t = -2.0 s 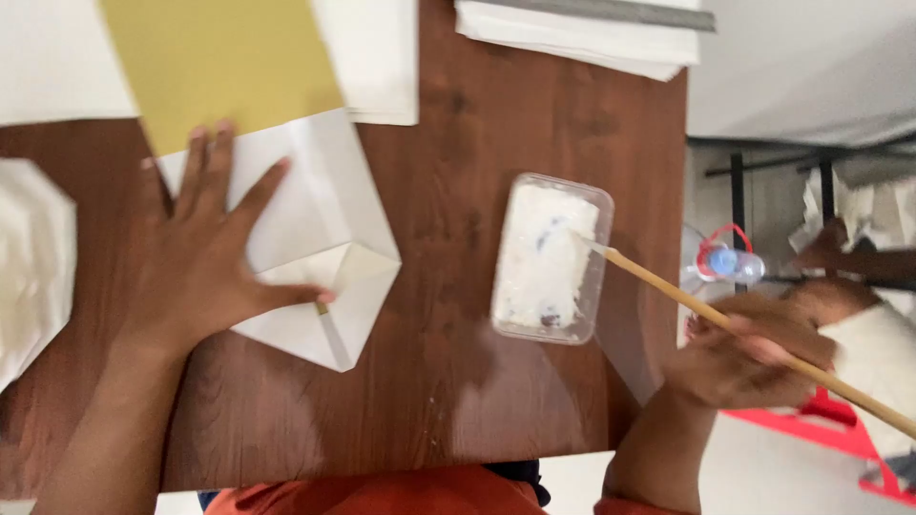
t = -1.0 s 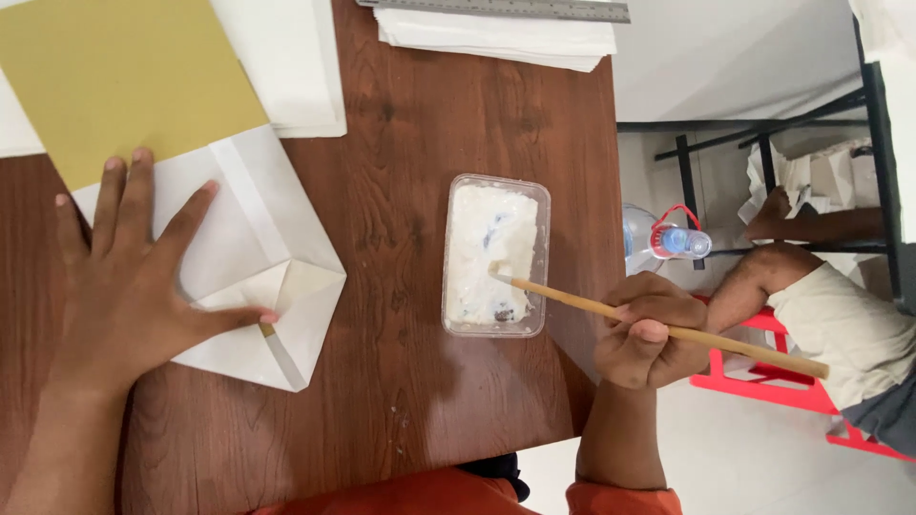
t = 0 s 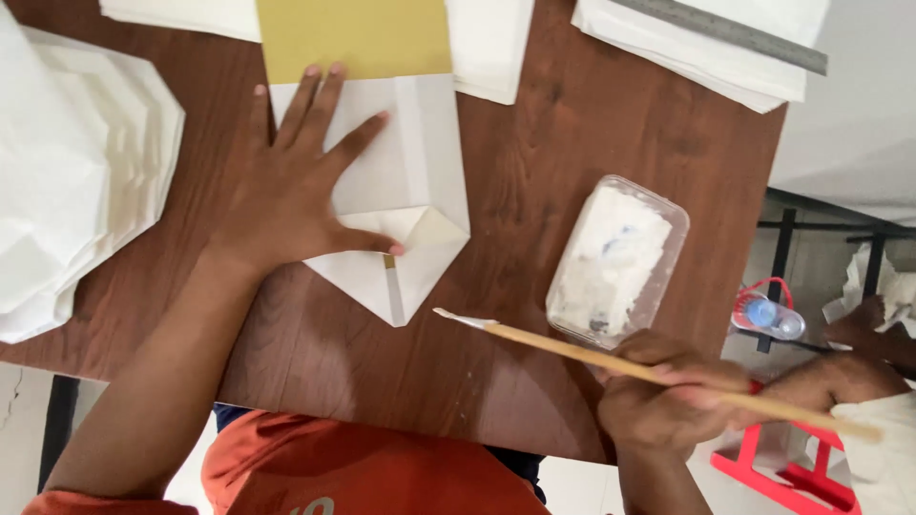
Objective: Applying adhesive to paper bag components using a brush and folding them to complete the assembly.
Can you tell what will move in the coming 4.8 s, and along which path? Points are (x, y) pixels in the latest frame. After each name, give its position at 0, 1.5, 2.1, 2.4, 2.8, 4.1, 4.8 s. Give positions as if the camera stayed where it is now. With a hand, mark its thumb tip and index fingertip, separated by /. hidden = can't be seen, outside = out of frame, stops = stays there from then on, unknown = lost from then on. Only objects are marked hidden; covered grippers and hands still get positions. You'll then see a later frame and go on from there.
long wooden glue brush: (651, 372) (558, 387) (551, 404) (588, 379) (678, 308) (640, 303) (640, 303)
white paper bag with folded bottom: (389, 183) (389, 183) (389, 183) (389, 183) (389, 183) (389, 183) (371, 230)
left hand: (401, 254)/(385, 113) (396, 257)/(376, 118) (398, 256)/(377, 119) (398, 261)/(377, 116) (379, 280)/(365, 127) (323, 362)/(311, 348) (300, 361)/(309, 368)
right hand: (694, 396)/(669, 373) (589, 414)/(573, 388) (578, 426)/(548, 403) (627, 392)/(598, 374) (777, 314)/(727, 318) (370, 406)/(364, 390) (362, 386)/(358, 388)

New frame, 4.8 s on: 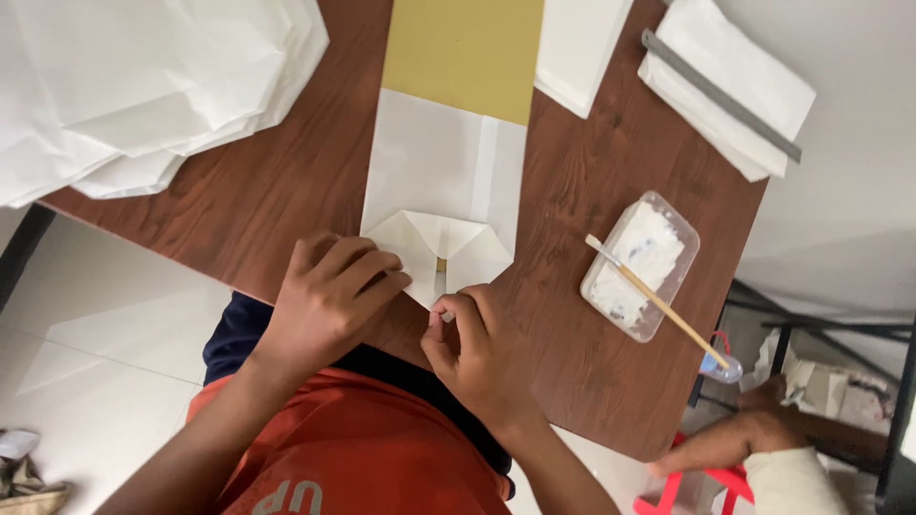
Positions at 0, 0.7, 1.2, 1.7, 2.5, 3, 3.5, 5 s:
left hand: (396, 277)/(397, 286) (403, 281)/(398, 284) (409, 277)/(402, 276) (411, 258)/(402, 267) (421, 242)/(411, 211) (427, 235)/(413, 210) (424, 242)/(413, 210) (404, 326)/(403, 290)
right hand: (439, 313)/(437, 313) (464, 290)/(465, 291) (459, 280)/(462, 280) (458, 272)/(465, 277) (460, 273)/(487, 254) (443, 269)/(478, 230) (404, 261)/(449, 218) (477, 288)/(521, 263)

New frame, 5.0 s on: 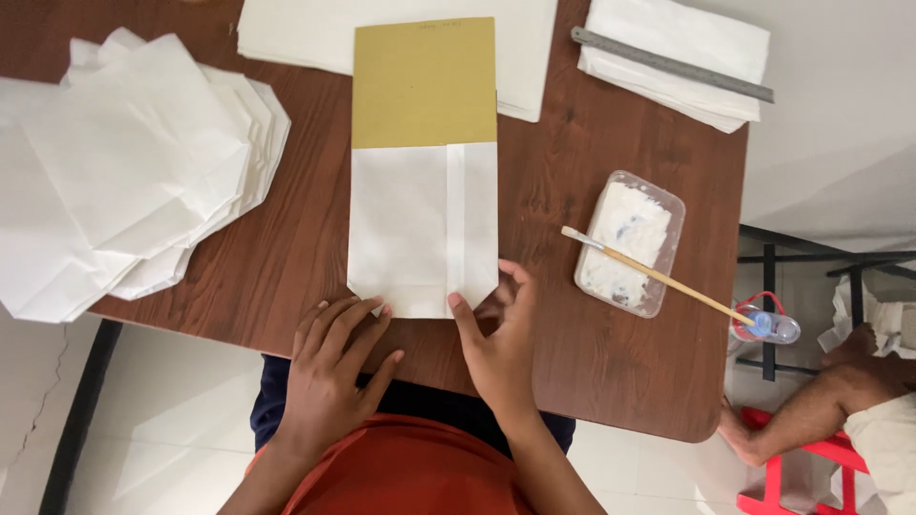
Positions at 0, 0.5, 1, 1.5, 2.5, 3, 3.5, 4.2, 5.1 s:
yellow cardboard template: (425, 133) (192, 269) (5, 349) outside (186, 361) (609, 233) (873, 298) (843, 271) (839, 281)
white paper bag with folded bottom: (424, 232) (349, 334) (269, 355) (447, 180) (173, 124) stops
white paper sheet: hidden hidden hidden hidden hidden hidden (420, 10) outside (406, 264)
left hand: (399, 348)/(389, 315) (133, 345)/(122, 294) outside outside (71, 408)/(63, 372) (363, 200)/(378, 168) (403, 93)/(435, 58) (428, 41)/(442, 49) (405, 337)/(407, 316)
right hand: (453, 297)/(495, 266) (480, 356)/(481, 310) (396, 397)/(410, 411) (489, 266)/(480, 297) (390, 363)/(378, 351) (663, 398)/(723, 324) (787, 392)/(793, 366) (784, 378)/(786, 356) (785, 414)/(792, 366)

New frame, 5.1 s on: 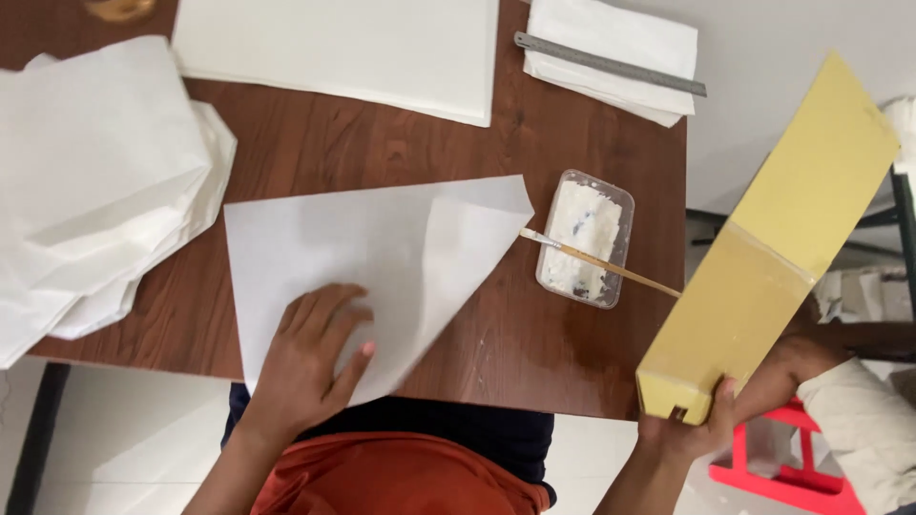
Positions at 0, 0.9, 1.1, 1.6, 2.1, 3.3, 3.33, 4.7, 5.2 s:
yellow cardboard template: (769, 255) (437, 188) (429, 195) (430, 178) stops
white paper sheet: (365, 272) (331, 266) (324, 261) (336, 253) (343, 254) stops
left hand: (368, 345)/(370, 323) (339, 300)/(330, 259) (310, 289)/(331, 254) (335, 286)/(330, 258) (337, 282)/(334, 249) (337, 283)/(330, 251) stops
right hand: (731, 382)/(735, 336) (474, 300)/(463, 332) (470, 338)/(487, 306) (429, 324)/(456, 267) (440, 337)/(441, 290) (439, 339)/(440, 296) stops

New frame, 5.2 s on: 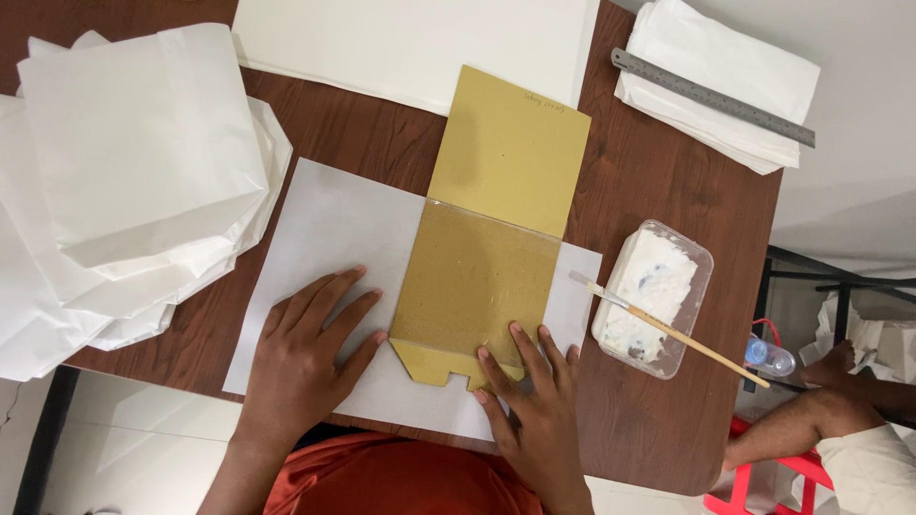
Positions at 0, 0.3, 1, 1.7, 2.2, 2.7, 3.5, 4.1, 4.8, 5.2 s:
white paper sheet: (389, 292) (389, 292) (389, 292) (471, 336) (476, 335) (479, 333) (484, 327) (474, 331) (471, 333) (463, 329)
left hand: (380, 327)/(375, 297) (380, 333)/(379, 296) (318, 379)/(231, 340) (413, 419)/(469, 401) (481, 465)/(475, 417) (479, 381)/(506, 316) (484, 398)/(514, 320) (482, 330)/(508, 292) (489, 296)/(516, 262) (488, 294)/(532, 275)
right hand: (481, 391)/(479, 354) (480, 390)/(478, 356) (483, 397)/(482, 358) (530, 392)/(532, 338) (507, 394)/(510, 343) (522, 383)/(533, 331) (510, 387)/(537, 328) (521, 392)/(529, 330) (521, 417)/(557, 368) (479, 437)/(493, 379)

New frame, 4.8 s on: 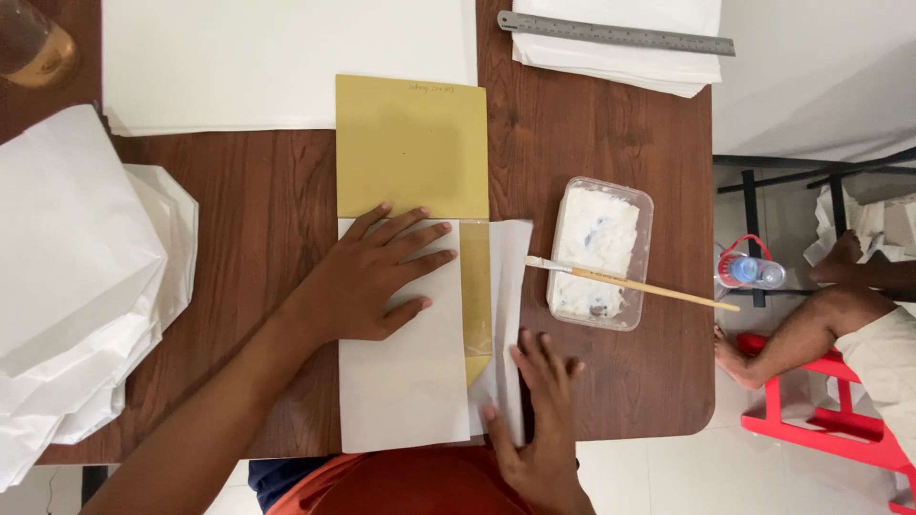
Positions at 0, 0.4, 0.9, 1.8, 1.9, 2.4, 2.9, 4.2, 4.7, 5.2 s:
white paper sheet: (424, 336) (415, 333) (414, 335) (413, 345) (413, 344) (413, 347) (412, 345) (411, 324) (412, 308) (412, 304)
left hand: (429, 296)/(448, 257) (427, 296)/(464, 265) (429, 301)/(434, 245) (423, 290)/(428, 240) (423, 290)/(433, 238) (454, 304)/(438, 249) (438, 296)/(427, 247) (442, 295)/(430, 221) (435, 345)/(431, 219) (433, 342)/(431, 219)
right hand: (490, 405)/(513, 349) (458, 432)/(453, 375) (475, 363)/(475, 310) (462, 364)/(473, 299) (461, 363)/(474, 299) (453, 377)/(465, 302) (456, 365)/(465, 299) (476, 414)/(477, 408) (474, 412)/(475, 423) (463, 414)/(467, 424)

